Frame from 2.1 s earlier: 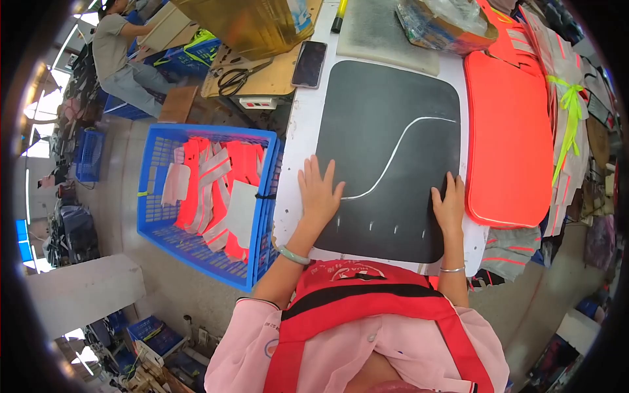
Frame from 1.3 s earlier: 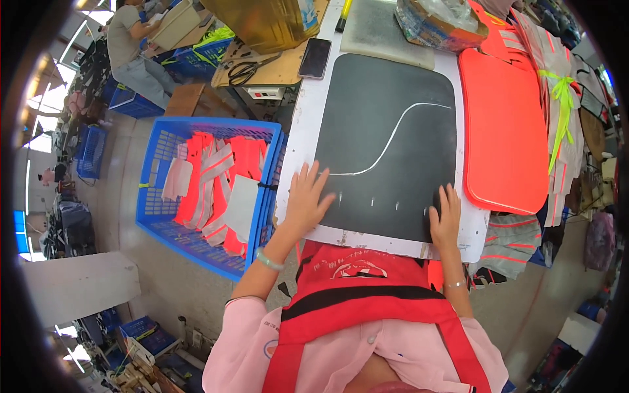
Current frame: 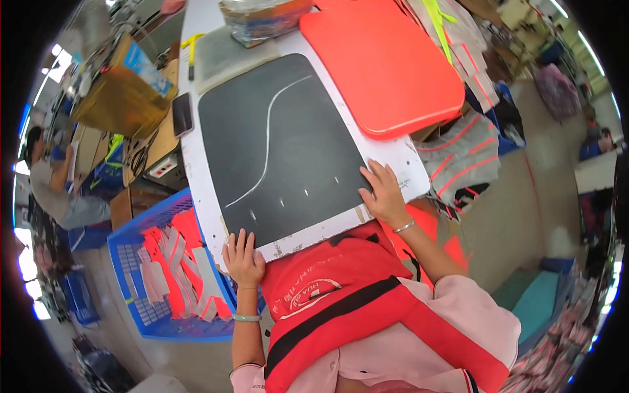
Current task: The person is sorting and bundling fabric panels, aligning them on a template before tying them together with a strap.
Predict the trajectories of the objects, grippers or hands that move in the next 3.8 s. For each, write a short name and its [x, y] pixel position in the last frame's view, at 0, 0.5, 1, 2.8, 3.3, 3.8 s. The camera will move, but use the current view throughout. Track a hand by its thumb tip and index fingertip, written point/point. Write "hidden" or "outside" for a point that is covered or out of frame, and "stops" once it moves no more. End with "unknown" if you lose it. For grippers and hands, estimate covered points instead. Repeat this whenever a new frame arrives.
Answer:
bunch of orange panels with white backing: [383, 67] [383, 67] [394, 78] [386, 57] [390, 65] [400, 74]
left hand: [257, 252]/[251, 235] [255, 250]/[249, 233] [257, 251]/[250, 234] outside outside outside
right hand: [364, 190]/[367, 168] [384, 165]/[384, 152] [383, 123]/[384, 108] [393, 112]/[396, 105] [386, 116]/[384, 108] [382, 125]/[383, 110]

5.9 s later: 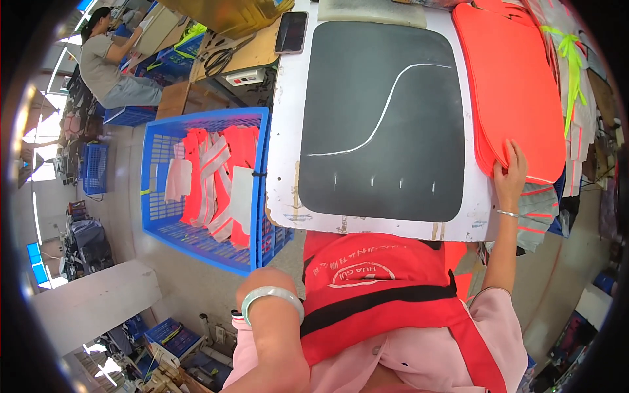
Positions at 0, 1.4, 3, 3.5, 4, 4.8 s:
bunch of orange panels with white backing: [514, 90] [514, 89] [518, 91] [518, 85] [509, 67] [412, 146]
right hand: [504, 162]/[511, 142] [522, 162]/[529, 150] [526, 170]/[528, 154] [527, 169]/[528, 155] [555, 124]/[559, 124] [404, 224]/[397, 201]

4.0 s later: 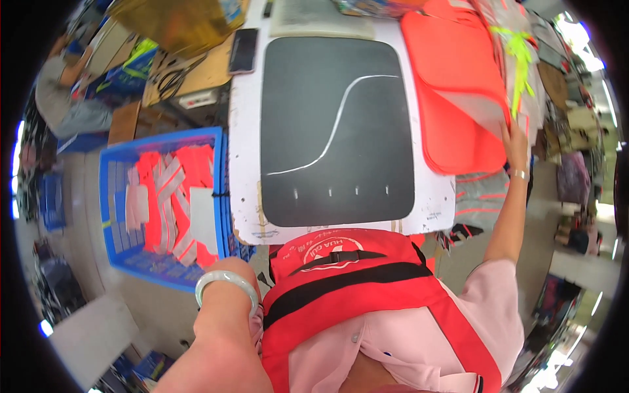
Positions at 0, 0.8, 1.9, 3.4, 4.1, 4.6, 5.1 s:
bunch of orange panels with white backing: [458, 74] [360, 156] [346, 149] [352, 96] [343, 109] [339, 114] [339, 114]
left hand: outside [304, 145]/[321, 139] [286, 172]/[295, 171] [265, 132]/[266, 121] [284, 139]/[260, 123] [349, 127]/[341, 102] [349, 129]/[341, 105]
right hand: [502, 122]/[507, 121] [369, 228]/[361, 210] [328, 101]/[332, 95] [449, 131]/[440, 122] [417, 143]/[410, 142] [435, 161]/[451, 136] [433, 160]/[448, 140]

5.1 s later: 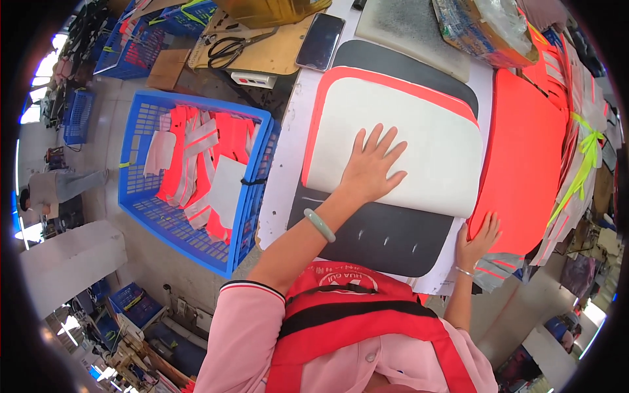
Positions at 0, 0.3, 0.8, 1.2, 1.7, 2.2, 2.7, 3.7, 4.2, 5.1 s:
bunch of orange panels with white backing: [521, 159] [521, 159] [521, 159] [523, 169] [515, 196] [514, 200] [517, 197] [536, 146] [485, 204] [471, 185]
right hand: [468, 225]/[491, 213] [469, 225]/[491, 212] [473, 224]/[490, 212] [484, 225]/[490, 217] [488, 223]/[490, 221] [475, 231]/[485, 219] [487, 233]/[497, 220] [565, 221]/[569, 216] [513, 300]/[521, 284] [505, 155]/[513, 147]

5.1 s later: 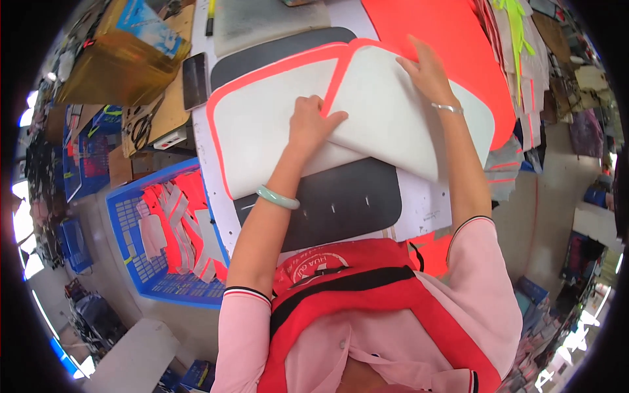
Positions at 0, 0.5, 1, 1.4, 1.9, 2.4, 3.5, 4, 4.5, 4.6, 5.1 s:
bunch of orange panels with white backing: [280, 123] [280, 123] [280, 123] [280, 123] [280, 123] [280, 123] [319, 186] [319, 223] [312, 225] [360, 210] [360, 210]
bunch of orange panels with white backing: [403, 110] [410, 112] [455, 105] [387, 108] [317, 150] [302, 116] [297, 125] [302, 154] [300, 159] [304, 152] [304, 152]
left hand: [342, 118]/[322, 114] [345, 110]/[326, 104] [386, 161]/[372, 147] [282, 192]/[310, 156] [287, 233]/[289, 207] [275, 171]/[290, 163] [282, 176]/[293, 164] [284, 210]/[290, 199] [289, 223]/[303, 215] [299, 245]/[312, 236] [340, 210]/[330, 172]
right hand: [404, 60]/[411, 48] [431, 151]/[417, 145] [499, 124]/[503, 107] [495, 222]/[510, 142] [330, 117]/[322, 99] [268, 80]/[281, 59] [266, 58]/[304, 61] [276, 97]/[286, 87] [281, 159]/[272, 124] [292, 170]/[285, 137] [435, 160]/[443, 136]

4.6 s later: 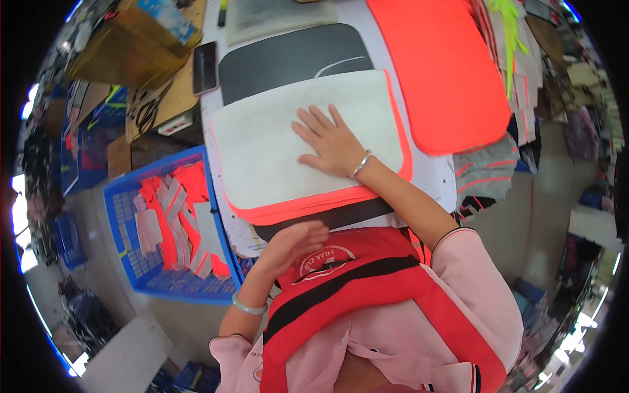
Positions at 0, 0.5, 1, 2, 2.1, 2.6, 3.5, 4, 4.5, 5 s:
bunch of orange panels with white backing: [444, 71] [444, 71] [453, 97] [454, 93] [457, 98] [460, 94] [462, 49] [475, 89] [454, 79] [458, 81]
left hand: [305, 226]/[318, 219] [346, 193]/[337, 155] unknown
right hand: [300, 152]/[295, 120] [437, 149]/[445, 127] [445, 146]/[447, 138] [444, 141]/[445, 138] [444, 144]/[445, 140] [441, 141]/[446, 126] [519, 105]/[522, 94] [508, 79]/[512, 66] [455, 46]/[466, 34] [487, 130]/[479, 123]

